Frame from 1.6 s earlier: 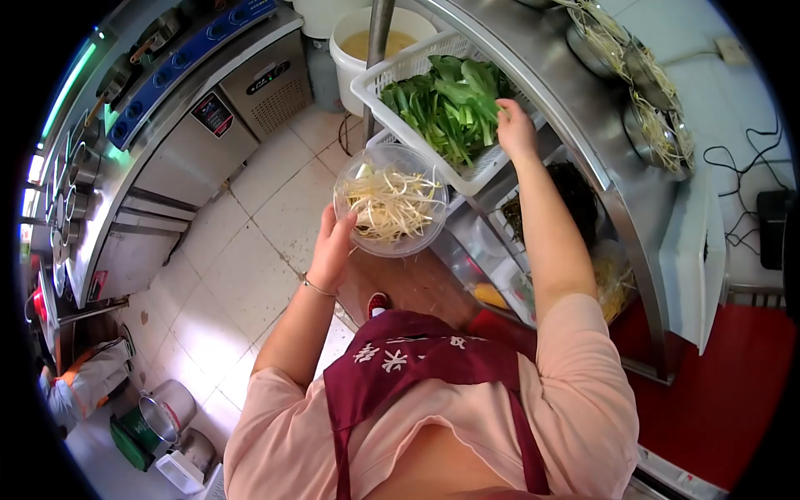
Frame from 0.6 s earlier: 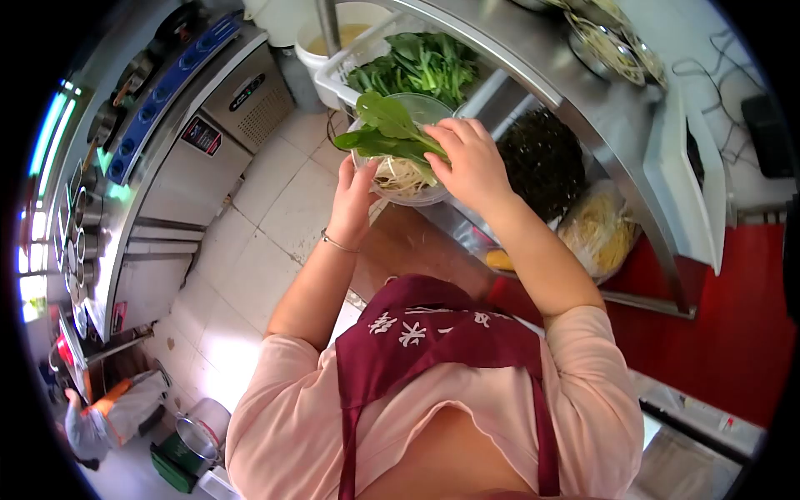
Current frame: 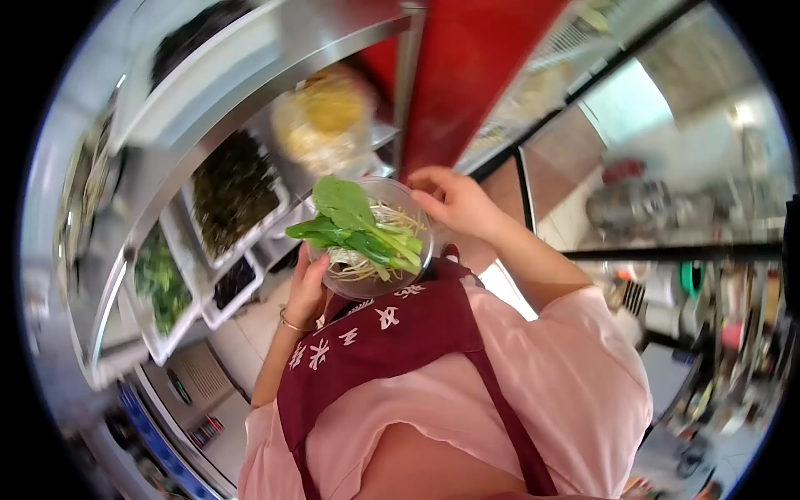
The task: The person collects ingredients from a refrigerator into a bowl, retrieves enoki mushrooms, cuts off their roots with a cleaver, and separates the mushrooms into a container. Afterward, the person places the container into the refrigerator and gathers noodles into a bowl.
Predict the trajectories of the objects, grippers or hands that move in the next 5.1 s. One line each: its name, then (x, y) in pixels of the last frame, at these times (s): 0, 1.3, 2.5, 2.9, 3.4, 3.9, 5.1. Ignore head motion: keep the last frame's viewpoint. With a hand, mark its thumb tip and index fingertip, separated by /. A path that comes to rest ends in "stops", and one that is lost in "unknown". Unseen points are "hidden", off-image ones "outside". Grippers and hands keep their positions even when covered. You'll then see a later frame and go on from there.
left hand: (325, 254)/(322, 225) (408, 206)/(410, 214) (398, 191)/(396, 187) (397, 188)/(396, 183) (396, 196)/(394, 191) (403, 195)/(400, 190) (390, 188)/(392, 183)
right hand: (417, 194)/(415, 178) (456, 138)/(455, 132) unknown

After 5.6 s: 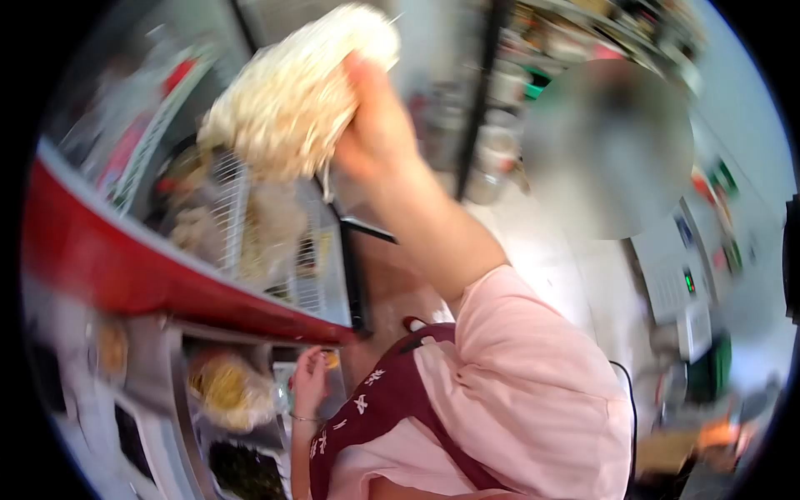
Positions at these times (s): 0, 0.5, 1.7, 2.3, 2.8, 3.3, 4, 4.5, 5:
glass refrigerator door: (419, 112) (416, 112) (548, 43) (548, 43) hidden hidden hidden hidden hidden
bunch of enoki mushrooms: (300, 94) (632, 281) (679, 202) (687, 177) (678, 143) (673, 133) (667, 120) (676, 127) (680, 133)
translucent white plastic container: hidden hidden hidden (678, 149) (678, 149) (678, 149) (683, 145) (714, 181) (707, 212)
left hand: (323, 348)/(322, 338) (456, 183)/(473, 158) (598, 164)/(594, 162) (687, 175)/(684, 176) (676, 135)/(678, 147) (672, 124)/(673, 135) (665, 111)/(668, 122) (675, 120)/(678, 130) (680, 125)/(681, 136)
right hand: (360, 62)/(332, 48) (669, 295)/(651, 271) (692, 205)/(684, 201) (694, 169)/(697, 181) (696, 147)/(694, 149) (693, 165)/(692, 165) (683, 136)/(684, 137) (722, 182)/(722, 181) (719, 219)/(719, 217)

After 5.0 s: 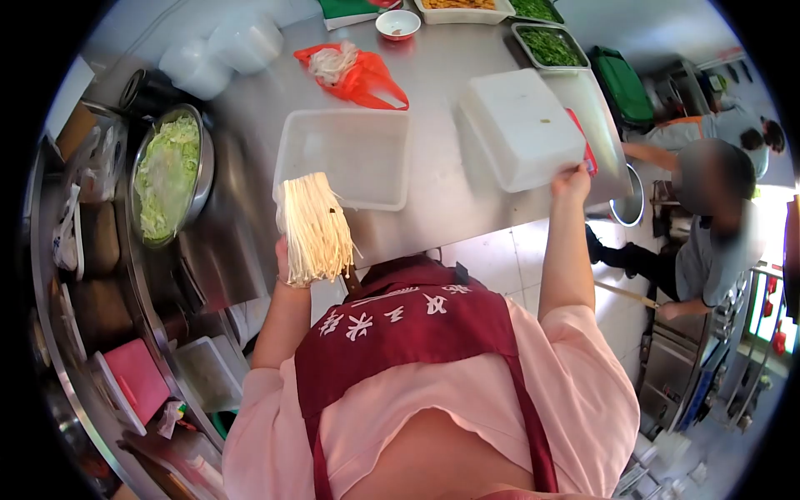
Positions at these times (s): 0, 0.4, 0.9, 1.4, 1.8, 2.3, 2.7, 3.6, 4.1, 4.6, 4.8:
bunch of enoki mushrooms: (315, 227) (291, 254) (263, 317) (268, 314) (260, 303) (259, 315) (260, 301) (330, 218) stops
translucent white plastic container: (344, 159) (344, 159) (344, 159) (342, 160) (407, 138) (252, 99) (257, 107) stops
translucent white plastic container: (522, 129) (500, 81) (264, 85) (263, 120) stops
cleaver with wooden handle: (350, 272) (350, 272) (350, 272) (350, 272) (350, 272) (350, 272) (285, 241) (372, 164) (316, 199) (322, 192) (309, 180)
left hand: (282, 227)/(316, 201) (258, 265)/(283, 229) (241, 327)/(251, 288) (248, 326)/(258, 296) (238, 314)/(252, 281) (240, 325)/(251, 297) (241, 310)/(254, 285) (345, 225)/(311, 186) (347, 217)/(314, 195) stops
right hand: (585, 157)/(579, 151) (574, 103)/(566, 95) (235, 134)/(240, 121) (384, 120)/(382, 100) (456, 102)/(453, 93) (299, 106)/(302, 92) (346, 262)/(344, 255) (428, 191)/(433, 184) (377, 217)/(384, 211) (378, 216)/(385, 209) (361, 202)/(362, 195)

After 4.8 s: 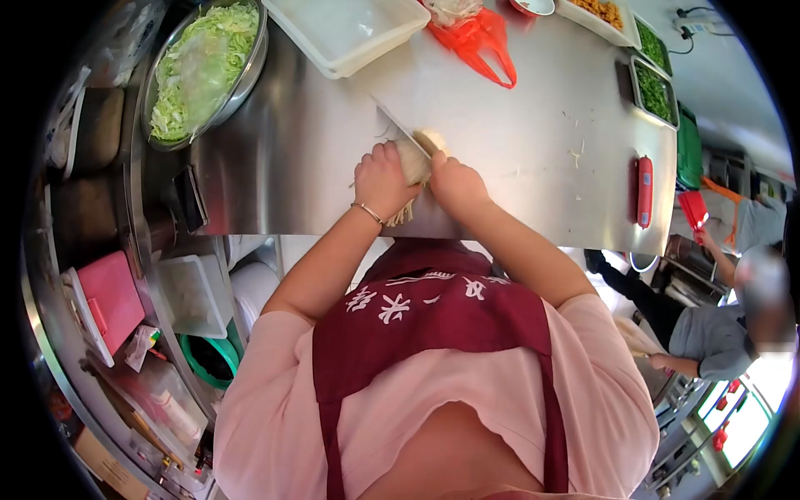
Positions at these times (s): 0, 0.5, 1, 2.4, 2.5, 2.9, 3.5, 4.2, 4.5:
bunch of enoki mushrooms: (402, 175) (407, 177) (411, 177) (267, 182) (264, 184) (260, 169) (243, 176) (265, 172) (263, 184)
translucent white plastic container: (348, 24) (348, 24) (348, 24) (348, 24) (348, 24) (348, 24) (342, 33) (350, 148) (350, 148)
cleaver with wooden handle: (405, 131) (588, 125) (550, 94) (539, 98) stops
small tuft of enoki strands: hidden hidden hidden (401, 183) (399, 184) (386, 99) (319, 21) (336, 149) hidden
left hand: (415, 181)/(392, 146) (421, 183)/(388, 127) (433, 179)/(398, 119) (230, 171)/(288, 137) (224, 175)/(284, 139) (219, 156)/(274, 121) (201, 169)/(256, 125) (211, 155)/(276, 120) (215, 159)/(271, 133)
right hand: (443, 172)/(446, 165) (575, 167)/(589, 134) (547, 130)/(547, 107) (421, 168)/(406, 155) (428, 172)/(418, 160) (409, 95)/(409, 89) (342, 108)/(360, 89) (376, 148)/(372, 130) (383, 133)/(374, 130)

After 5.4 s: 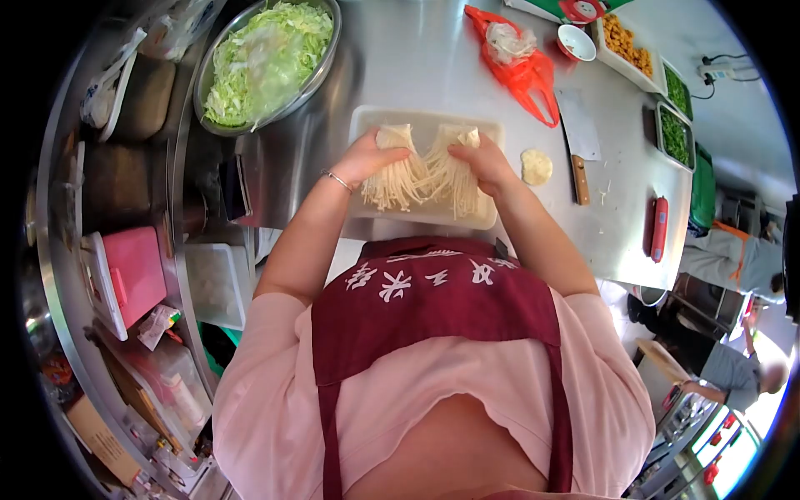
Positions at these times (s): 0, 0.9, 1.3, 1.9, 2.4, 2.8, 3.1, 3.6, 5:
bunch of enoki mushrooms: (419, 169) (413, 172) (408, 172) (408, 176) (409, 177) (409, 178) (414, 175) (401, 180) (428, 179)
right hand: (447, 145)/(444, 134) (432, 146)/(437, 137) (421, 148)/(428, 136) (415, 146)/(417, 136) (410, 150)/(417, 129) (413, 143)/(414, 140) (416, 145)/(425, 141) (420, 150)/(424, 135) (411, 149)/(414, 139)

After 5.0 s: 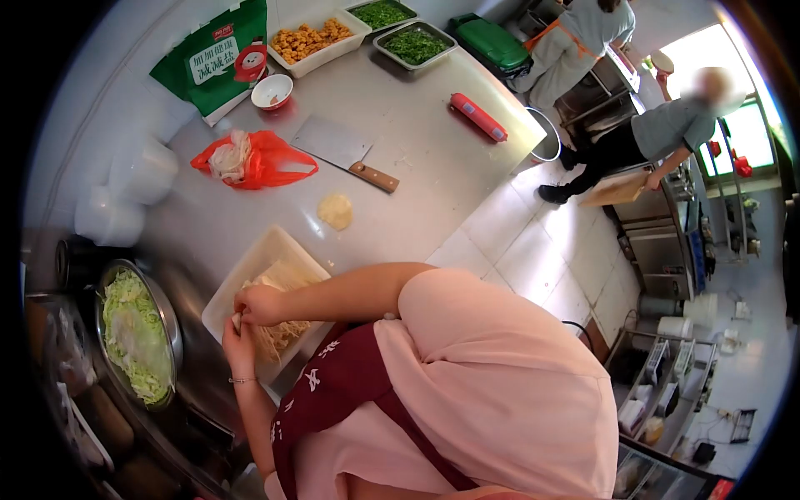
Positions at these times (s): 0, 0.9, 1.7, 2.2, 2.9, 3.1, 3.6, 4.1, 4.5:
left hand: (242, 316)/(237, 311) (242, 313)/(235, 310) (241, 308)/(230, 296) (247, 307)/(239, 296) (271, 302)/(259, 289) (267, 305)/(258, 293) (257, 304)/(248, 290) (263, 301)/(254, 295) (262, 309)/(252, 291)
right hand: (244, 313)/(241, 303) (252, 303)/(247, 291) (271, 280)/(267, 265) (269, 283)/(268, 268) (273, 285)/(270, 267) (273, 288)/(269, 271) (263, 296)/(259, 281) (264, 298)/(261, 284) (275, 305)/(272, 295)

